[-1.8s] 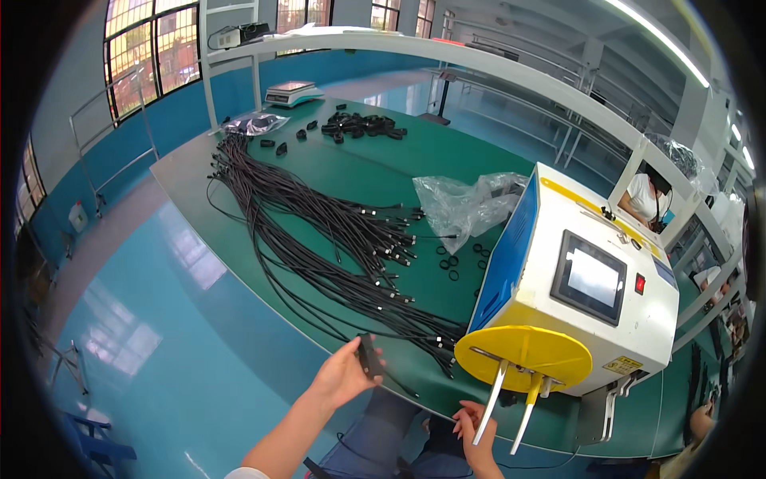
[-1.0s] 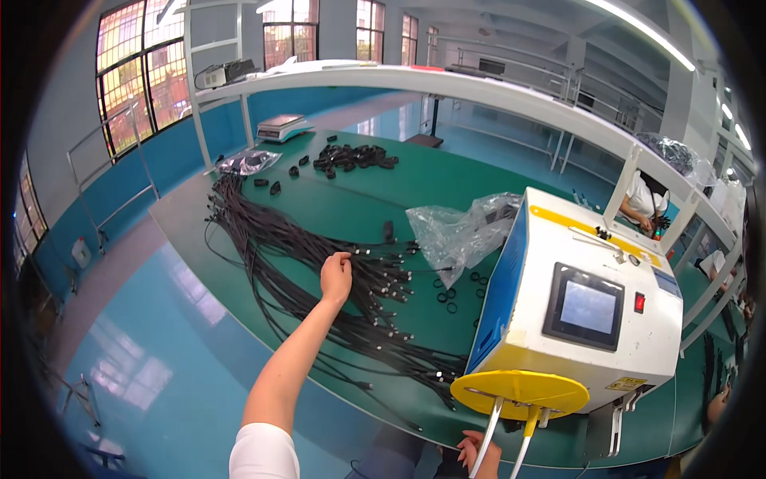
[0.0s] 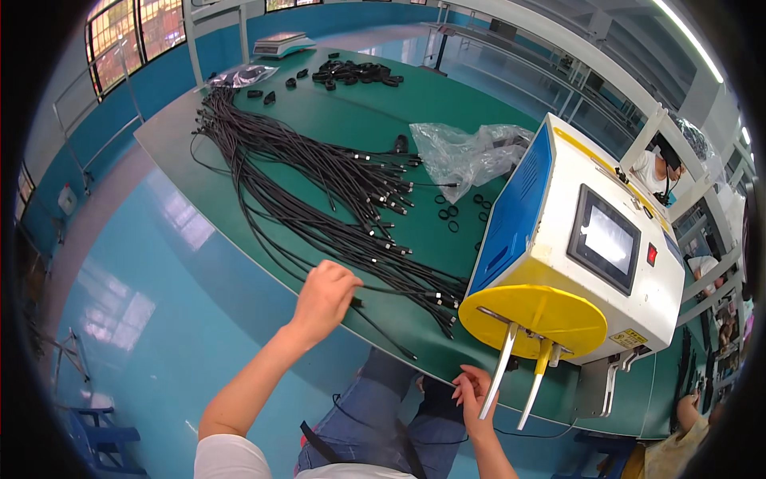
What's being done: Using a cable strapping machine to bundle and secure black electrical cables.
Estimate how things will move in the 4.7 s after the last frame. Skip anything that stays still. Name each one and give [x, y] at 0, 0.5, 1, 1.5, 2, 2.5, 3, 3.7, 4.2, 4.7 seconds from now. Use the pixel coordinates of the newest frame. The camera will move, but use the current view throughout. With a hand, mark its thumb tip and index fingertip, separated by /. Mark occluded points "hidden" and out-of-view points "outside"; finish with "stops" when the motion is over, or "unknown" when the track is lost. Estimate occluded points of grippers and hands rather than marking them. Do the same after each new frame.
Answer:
black cable: [293, 268] [283, 300] [370, 352] [655, 436] [647, 404] [639, 407] [617, 403] [588, 397] [527, 355] [590, 412]
left hand: [358, 298]/[359, 289] [362, 319]/[364, 311] [412, 392]/[424, 384] [496, 358]/[509, 351] [510, 319]/[510, 315] [490, 314]/[490, 310] [430, 312]/[431, 307] [392, 306]/[392, 304] [394, 304]/[396, 300] [417, 338]/[431, 329]
right hand: [463, 380]/[462, 368] [406, 374]/[412, 356] [433, 404]/[436, 401] [553, 403]/[560, 401] [529, 354]/[538, 352] [536, 351]/[539, 346] [537, 350]/[536, 346] [542, 355]/[541, 348] [565, 377]/[562, 369] unknown

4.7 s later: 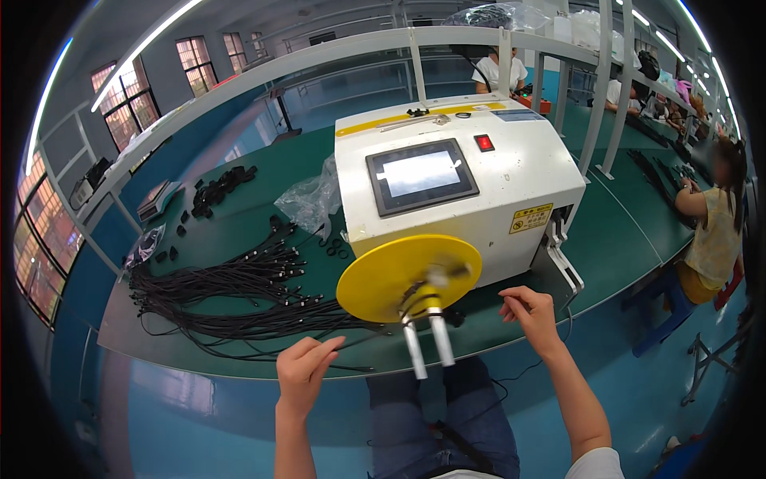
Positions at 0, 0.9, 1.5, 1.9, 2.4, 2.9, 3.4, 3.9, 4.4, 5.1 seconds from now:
black cable: [383, 329] [421, 326] [424, 339] [424, 341] [426, 348] [428, 349] [434, 339] [439, 312] [437, 338] [437, 343]
left hand: [338, 352]/[339, 339] [421, 367]/[433, 347] [415, 369]/[420, 355] [416, 371]/[419, 361] [412, 373]/[414, 363] [410, 373]/[408, 347] [441, 389]/[417, 314] [427, 337]/[424, 291] [418, 334]/[414, 292] [420, 343]/[415, 294]

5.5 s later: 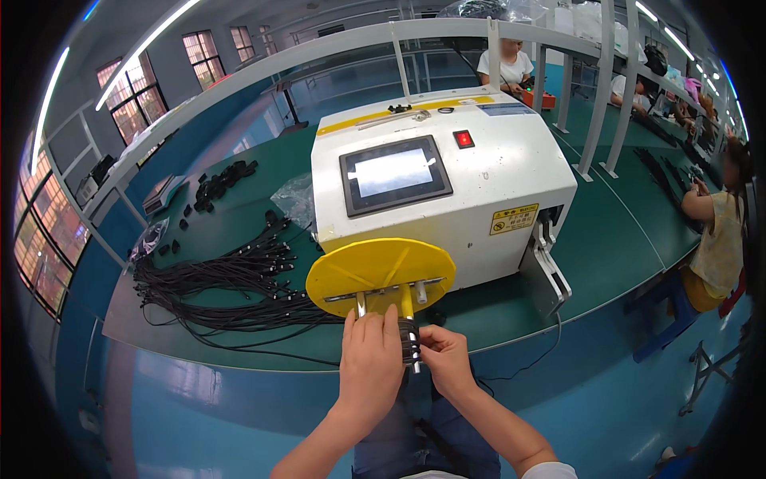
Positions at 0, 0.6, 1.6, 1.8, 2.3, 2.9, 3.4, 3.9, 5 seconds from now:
black cable: [408, 340] [419, 387] [401, 398] [400, 392] [397, 382] [427, 351] [432, 367] [428, 374] [405, 384]
small black rubber band: hidden hidden hidden hidden hidden [459, 318] [451, 343] [444, 363] [420, 391]
left hand: [392, 344]/[390, 307] [402, 391]/[406, 365] [421, 402]/[419, 400] [417, 394]/[414, 395] [403, 364]/[411, 371] [446, 359]/[438, 331] [451, 380]/[452, 354] [427, 390]/[419, 372] [425, 390]/[410, 380]
right hand: [409, 344]/[405, 335] [421, 399]/[411, 379] [441, 366]/[431, 351] [454, 325]/[449, 315] [455, 312]/[453, 307] [464, 318]/[460, 315] [451, 337]/[449, 335] [440, 355]/[437, 358] [432, 392]/[423, 394]

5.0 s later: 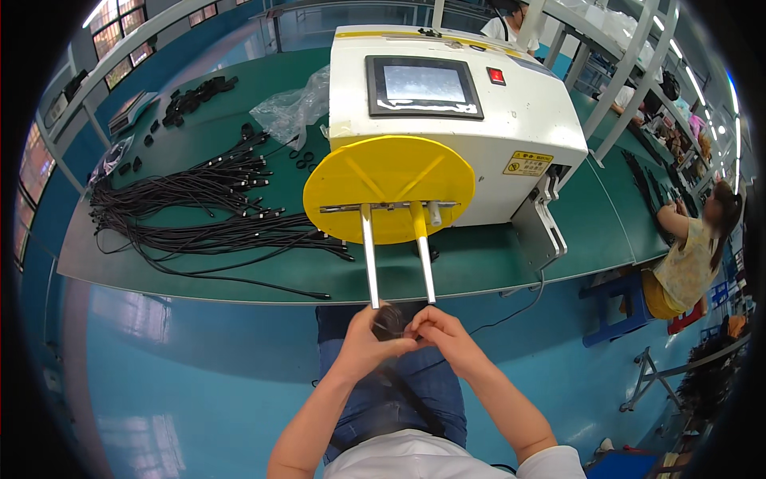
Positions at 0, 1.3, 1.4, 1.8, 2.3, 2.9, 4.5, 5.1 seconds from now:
black cable: [389, 323] [399, 335] [398, 336] [404, 337] [402, 336] [398, 331] [409, 382] [420, 364]
left hand: [412, 331]/[396, 318] [386, 311]/[415, 334] [382, 309]/[415, 337] [388, 311]/[419, 338] [398, 312]/[418, 323] [401, 314]/[410, 314] [409, 376]/[416, 368] [404, 379]/[401, 366]
right hand: [417, 335]/[408, 336] [410, 331]/[404, 331] [408, 326]/[405, 328] [417, 316]/[414, 319] [412, 340]/[414, 341] [416, 338]/[415, 334] [427, 375]/[434, 384] [431, 356]/[444, 371]

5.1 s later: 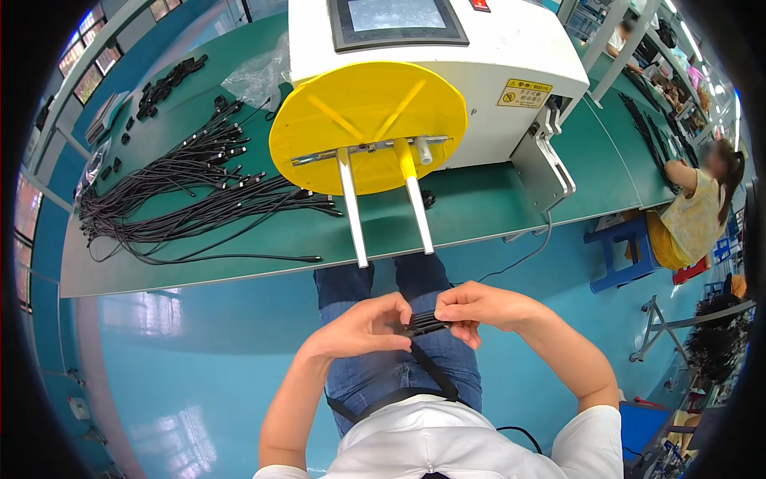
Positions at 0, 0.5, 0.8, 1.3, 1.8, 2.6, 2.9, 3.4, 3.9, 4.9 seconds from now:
black cable: [425, 323] [426, 326] [414, 305] [400, 291] [399, 293] [391, 307] [372, 303] [384, 293] [377, 285] [390, 284]
left hand: [410, 341]/[405, 326] [412, 331]/[417, 310] [405, 307]/[410, 287] [395, 298]/[400, 271] [419, 299]/[395, 252] [422, 316]/[416, 301] [403, 298]/[408, 292] [406, 299]/[406, 287] [391, 291]/[375, 276] [393, 299]/[389, 294]
right hand: [436, 313]/[452, 328] [431, 309]/[422, 325] [430, 299]/[417, 304] [415, 284]/[403, 279] [406, 275]/[400, 271] [392, 305]/[382, 288] [417, 276]/[412, 253] [392, 281]/[387, 268] [406, 279]/[399, 271] [396, 285]/[398, 289]

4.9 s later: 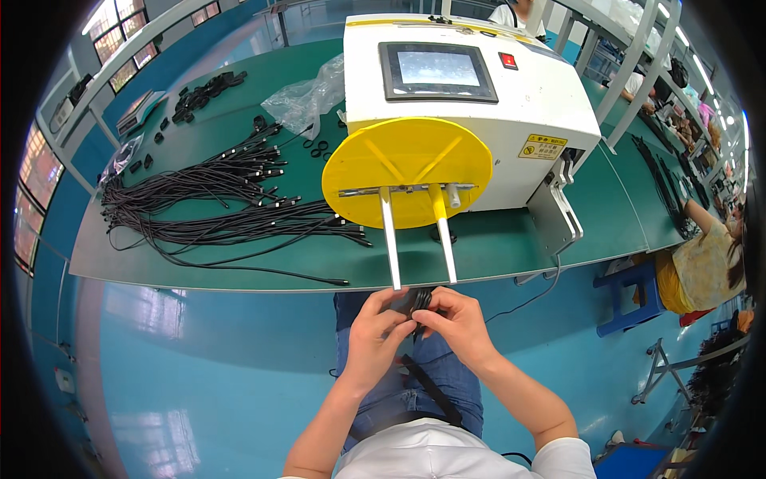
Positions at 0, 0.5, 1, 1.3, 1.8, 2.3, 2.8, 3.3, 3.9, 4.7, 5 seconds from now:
black cable: [415, 308] [410, 313] [408, 312] [340, 309] [248, 263] [225, 222] [233, 221] [221, 136] [218, 119] stops
black cable: [237, 268] [237, 268] [237, 268] [237, 268] [237, 268] [237, 268] [237, 268] [237, 268] [229, 270] [236, 255] [271, 294]
left hand: [412, 324]/[409, 320] [407, 323]/[409, 324] [404, 323]/[400, 321] [374, 321]/[359, 303] [292, 280]/[286, 267] [260, 247]/[272, 234] [284, 254]/[257, 231] [237, 154]/[212, 151] [298, 251]/[294, 243] [308, 249]/[319, 240] [385, 231]/[399, 212]
right hand: [417, 312]/[418, 316] [417, 308]/[416, 316] [410, 313]/[412, 320] [372, 309]/[368, 306] [376, 279]/[368, 263] [390, 284]/[381, 267] [391, 284]/[383, 268] [388, 287]/[382, 272] [388, 287]/[379, 272] [397, 331]/[385, 320] [490, 344]/[480, 339]

